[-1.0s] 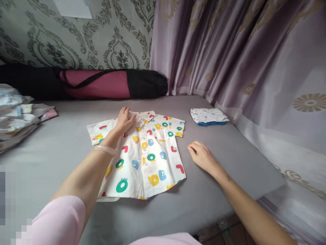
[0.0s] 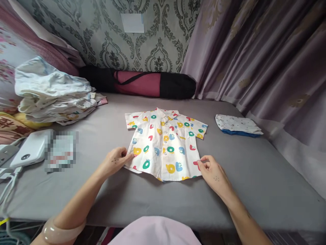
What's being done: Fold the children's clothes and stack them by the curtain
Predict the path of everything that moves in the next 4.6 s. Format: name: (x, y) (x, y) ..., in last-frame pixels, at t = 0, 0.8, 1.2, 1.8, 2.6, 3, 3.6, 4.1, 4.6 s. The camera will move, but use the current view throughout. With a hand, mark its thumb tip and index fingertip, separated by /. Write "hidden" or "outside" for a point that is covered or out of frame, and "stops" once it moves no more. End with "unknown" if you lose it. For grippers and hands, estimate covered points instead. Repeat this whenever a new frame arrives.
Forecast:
left hand: (136, 154)/(126, 159) (128, 149)/(123, 147) (137, 126)/(133, 123) (134, 129)/(133, 124) (154, 136)/(151, 127) (142, 154)/(144, 139) (166, 166)/(168, 149) (172, 179)/(174, 153) (179, 160)/(175, 158)
right hand: (198, 162)/(200, 164) (202, 161)/(198, 166) (171, 138)/(172, 129) (173, 171)/(168, 156) (171, 142)/(171, 133) (174, 179)/(168, 162) (184, 149)/(181, 140) (189, 167)/(185, 153) (199, 200)/(191, 182)

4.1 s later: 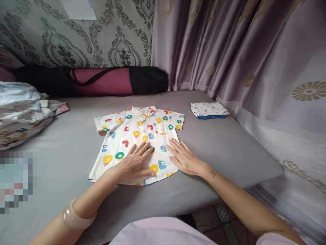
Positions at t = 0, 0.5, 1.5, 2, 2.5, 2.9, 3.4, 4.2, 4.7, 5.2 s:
white child's shirt with colorful letters: (139, 142) (139, 142) (136, 141) (135, 146) (132, 145) stops
left hand: (155, 175)/(155, 149) (160, 155)/(157, 153) (177, 144)/(174, 146) (172, 148)/(170, 144) (168, 151)/(172, 149) (164, 157)/(169, 153) (162, 161)/(168, 158) (181, 167)/(173, 145) (182, 168)/(173, 145) (180, 158)/(172, 143)
right hand: (171, 158)/(166, 146) (182, 187)/(174, 172) (175, 157)/(173, 159) (182, 116)/(184, 117) unknown

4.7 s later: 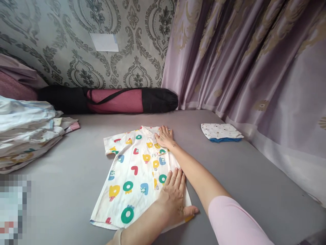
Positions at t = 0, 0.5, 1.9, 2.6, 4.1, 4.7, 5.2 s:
left hand: (201, 210)/(186, 174) (198, 196)/(186, 172) (167, 204)/(159, 206) (143, 175)/(144, 175) (114, 173)/(112, 176) (112, 178)/(110, 184) (114, 179)/(110, 188)
right hand: (155, 133)/(160, 127) (150, 137)/(150, 129) (166, 198)/(166, 176) (162, 182)/(163, 164) (149, 138)/(153, 131) (97, 155)/(99, 156) (102, 145)/(108, 146)

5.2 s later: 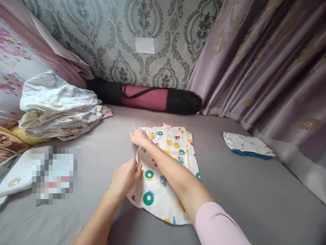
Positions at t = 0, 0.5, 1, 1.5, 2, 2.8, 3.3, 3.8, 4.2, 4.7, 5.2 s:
white child's shirt with colorful letters: (164, 170) (173, 175) (176, 173) (175, 173) (175, 170) stops
left hand: (139, 166)/(135, 172) (148, 172)/(145, 174) (158, 177)/(157, 179) (157, 172)/(157, 178) (162, 183)/(164, 166) (167, 191)/(167, 172) (142, 152)/(142, 150) (139, 152)/(138, 149) (141, 153)/(139, 150) (152, 163)/(153, 159) (170, 190)/(169, 169)
right hand: (131, 134)/(133, 136) (163, 128)/(166, 123) (177, 137)/(179, 129) (183, 133)/(182, 127) (159, 137)/(159, 129) (157, 131)/(158, 126) (151, 144)/(154, 135) (144, 164)/(146, 150) (137, 205)/(136, 180) (164, 235)/(150, 222) (173, 164)/(173, 150)

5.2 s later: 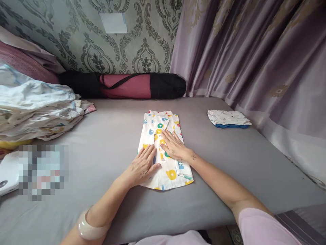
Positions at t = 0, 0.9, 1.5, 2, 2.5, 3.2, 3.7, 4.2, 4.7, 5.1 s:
white child's shirt with colorful letters: (163, 148) (163, 148) (162, 148) (162, 148) (161, 135) stops
left hand: (159, 166)/(158, 150) (140, 159)/(136, 154) (137, 158)/(144, 155) (138, 160)/(145, 162) (142, 144)/(140, 147) (152, 153)/(154, 142) (147, 152)/(151, 143) (143, 150)/(145, 142) (133, 144)/(137, 139) (129, 143)/(133, 137)
right hand: (160, 145)/(160, 133) (189, 155)/(187, 152) (192, 159)/(182, 154) (188, 159)/(179, 159) (183, 144)/(183, 145) (169, 152)/(163, 141) (169, 151)/(164, 141) (153, 146)/(151, 135) (148, 144)/(147, 135) (134, 147)/(134, 137)

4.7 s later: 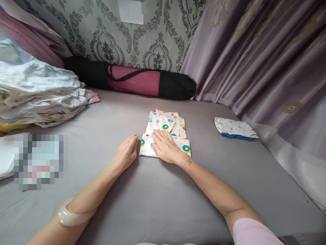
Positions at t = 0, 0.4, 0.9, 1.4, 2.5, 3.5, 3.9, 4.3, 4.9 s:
white child's shirt with colorful letters: (166, 135) (166, 135) (166, 135) (166, 135) (168, 135) (174, 152) (168, 145) stops
left hand: (136, 143)/(140, 138) (133, 141)/(137, 136) (144, 145)/(148, 136) (157, 150)/(156, 140) (158, 152)/(158, 155) (147, 162)/(145, 164) (149, 133)/(148, 133) (154, 141)/(149, 138) (151, 136)/(148, 139)
right hand: (153, 145)/(151, 135) (136, 146)/(137, 135) (158, 150)/(156, 137) (169, 145)/(169, 134) (172, 160)/(172, 155) (206, 168)/(207, 179) (188, 135)/(189, 139) (184, 138)/(183, 138) (188, 139)/(186, 139)

